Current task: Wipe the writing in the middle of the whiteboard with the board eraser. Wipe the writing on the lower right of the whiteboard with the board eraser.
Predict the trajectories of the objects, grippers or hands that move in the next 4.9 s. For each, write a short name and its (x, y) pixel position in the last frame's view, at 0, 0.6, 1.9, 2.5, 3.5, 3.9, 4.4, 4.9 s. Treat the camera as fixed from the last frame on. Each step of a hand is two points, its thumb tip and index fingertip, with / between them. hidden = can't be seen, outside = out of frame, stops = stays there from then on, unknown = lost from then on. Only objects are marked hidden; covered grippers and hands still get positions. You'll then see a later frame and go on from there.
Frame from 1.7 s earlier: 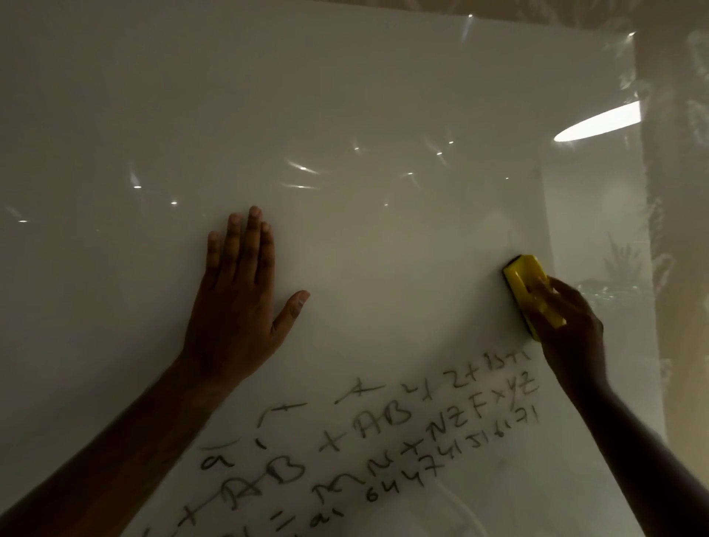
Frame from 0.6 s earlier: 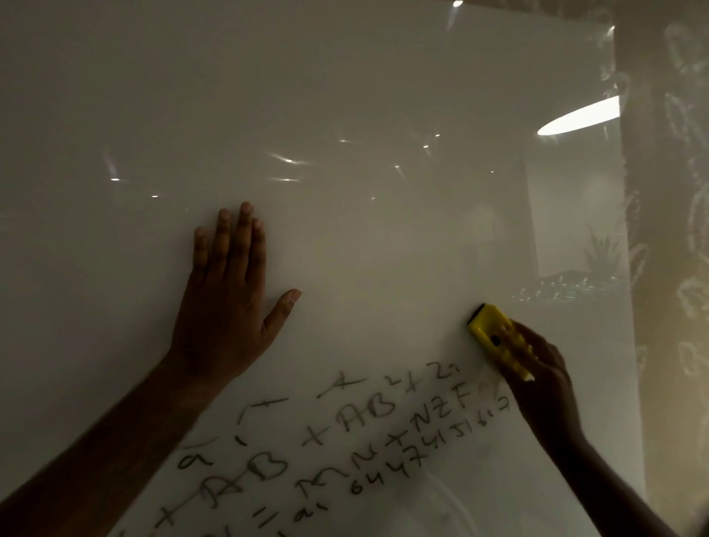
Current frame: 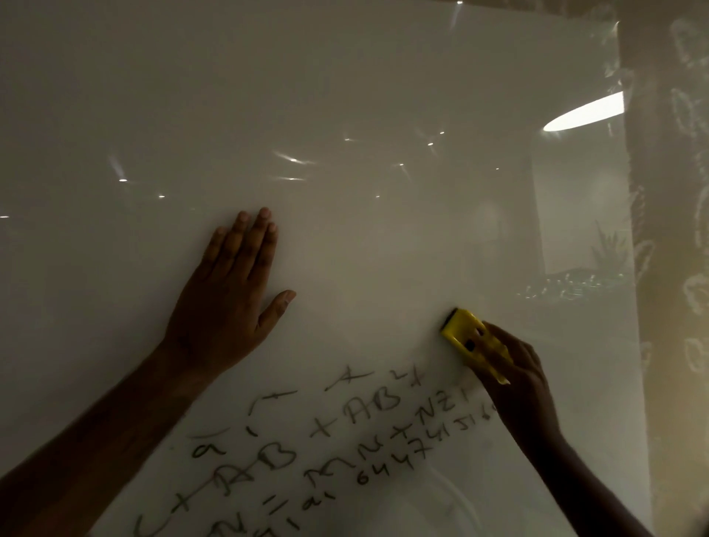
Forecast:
yellow board eraser: (474, 345) (429, 359) (390, 339) (334, 363) (324, 440) (257, 416) (242, 391) (288, 414)
left hand: (287, 284)/(264, 220) (285, 283)/(265, 220) (205, 302)/(173, 239) (189, 312)/(150, 250) (141, 340)/(95, 274) (134, 345)/(89, 278) (112, 353)/(66, 288) (57, 368)/(3, 300)
right hand: (474, 360)/(474, 337) (433, 379)/(426, 353) (388, 361)/(381, 342) (334, 389)/(322, 368) (328, 454)/(305, 435) (263, 450)/(235, 428) (250, 410)/(229, 389) (289, 432)/(268, 412)

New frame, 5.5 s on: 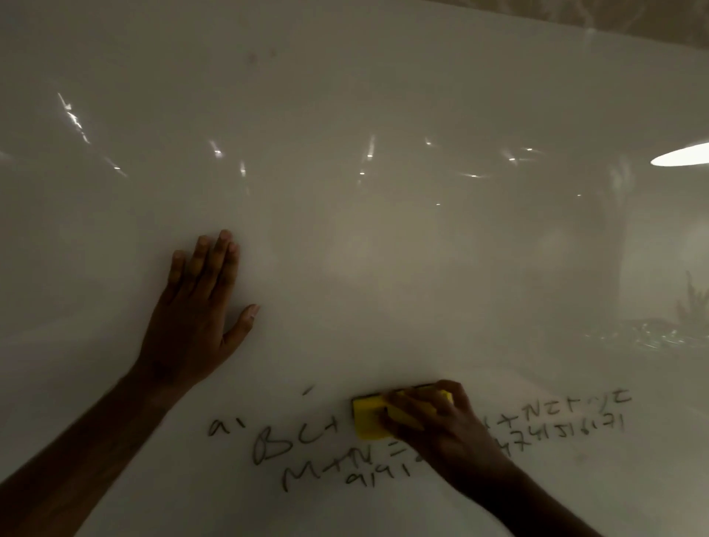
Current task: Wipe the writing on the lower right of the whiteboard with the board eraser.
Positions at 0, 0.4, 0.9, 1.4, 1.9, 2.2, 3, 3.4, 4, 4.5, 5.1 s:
yellow board eraser: (400, 411) (343, 395) (319, 369) (338, 359) (349, 388) (287, 422) (314, 444) (245, 448) (289, 477) (301, 449) (363, 439)
left hand: (252, 299)/(224, 241) (247, 303)/(226, 245) (238, 304)/(223, 247) (219, 310)/(205, 254) (205, 322)/(185, 267) (203, 322)/(183, 267) (202, 324)/(182, 269) (201, 325)/(181, 270) (199, 325)/(179, 272) (202, 330)/(176, 275) (271, 337)/(254, 282)
right hand: (399, 425)/(380, 405) (350, 421)/(331, 403) (318, 390)/(304, 369) (338, 383)/(326, 362) (358, 411)/(339, 387) (297, 445)/(274, 427) (316, 457)/(293, 438) (250, 470)/(231, 456) (303, 494)/(275, 480) (306, 469)/(283, 454) (364, 459)/(346, 441)

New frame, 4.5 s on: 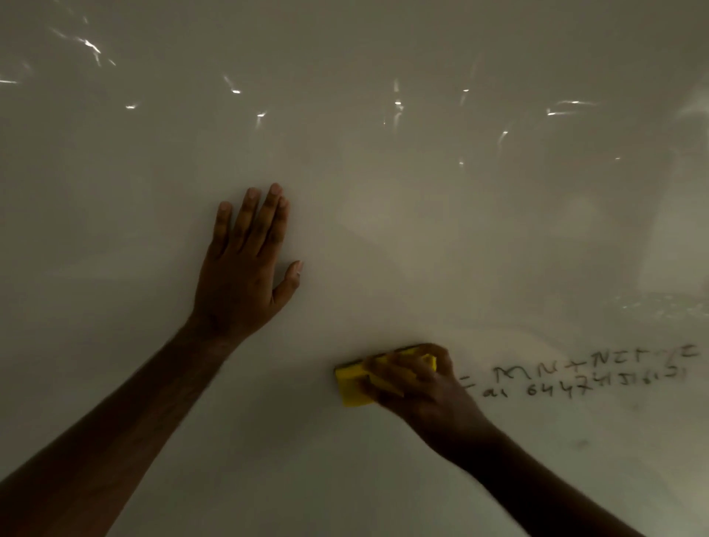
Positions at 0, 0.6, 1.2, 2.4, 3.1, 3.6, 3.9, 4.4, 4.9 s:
yellow board eraser: (383, 375) (441, 371) (435, 390) (481, 370) (525, 352) (560, 336) (548, 400) (560, 367) (605, 319)
left hand: (293, 255)/(272, 196) (359, 268)/(348, 209) (383, 261)/(373, 202) (466, 250)/(462, 191) (476, 249)/(471, 190) (484, 249)/(479, 191) (487, 249)/(483, 191) (503, 256)/(497, 197) (512, 260)/(506, 200)
right hand: (388, 393)/(367, 378) (442, 389)/(425, 372) (443, 413)/(422, 401) (490, 392)/(467, 375) (532, 378)/(514, 361) (561, 356)/(550, 332) (561, 412)/(537, 400) (564, 390)/(548, 370) (607, 340)/(593, 323)

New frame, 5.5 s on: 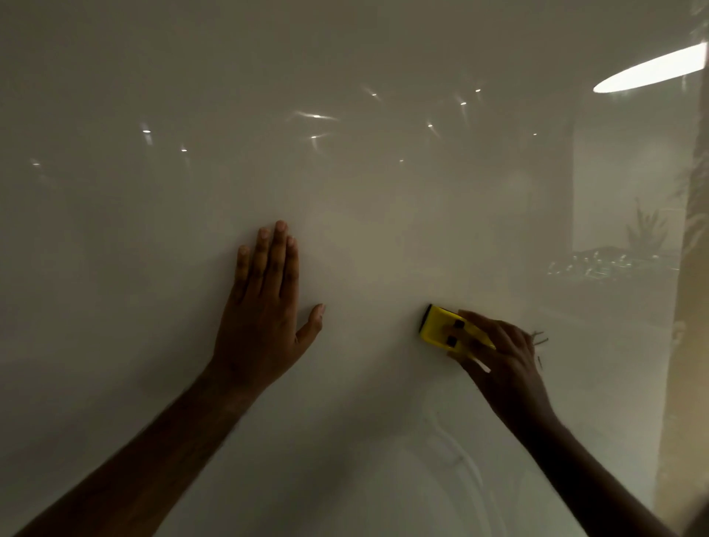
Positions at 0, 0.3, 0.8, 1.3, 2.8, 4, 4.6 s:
yellow board eraser: (458, 331) (435, 423) (437, 382) (502, 366) (520, 365) (488, 388) (465, 428)
left hand: (314, 296)/(282, 235) (317, 296)/(286, 236) (322, 296)/(288, 235) (325, 298)/(292, 237) (345, 300)/(318, 241) (339, 304)/(319, 246) (163, 362)/(116, 303)
right hand: (457, 355)/(454, 337) (435, 442)/(422, 424) (425, 407)/(426, 380) (490, 384)/(504, 355) (520, 376)/(527, 344) (489, 402)/(497, 375) (450, 427)/(472, 407)

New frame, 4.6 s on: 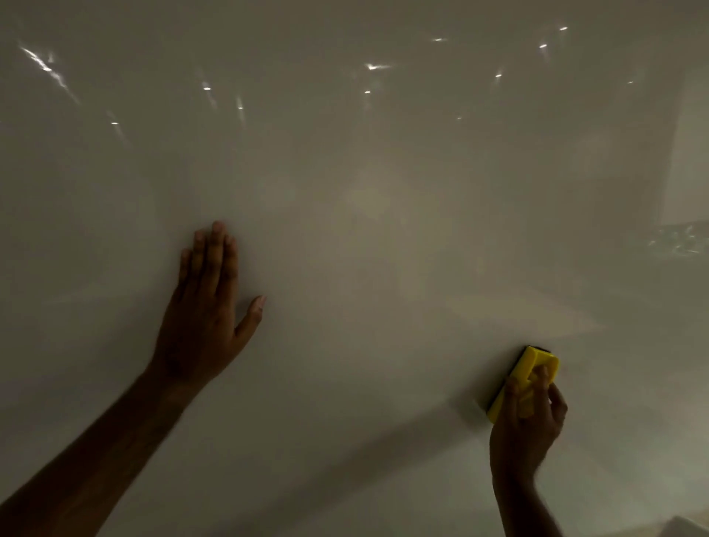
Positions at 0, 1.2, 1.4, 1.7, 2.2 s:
yellow board eraser: (523, 384) (127, 221) (200, 289) (346, 417) outside
left hand: (252, 292)/(215, 236) (84, 315)/(20, 262) (108, 340)/(53, 288) (191, 412)/(154, 358) outside/(285, 482)
right hand: (508, 381)/(532, 366) (155, 264)/(129, 217) (230, 317)/(209, 283) (345, 443)/(343, 387) outside

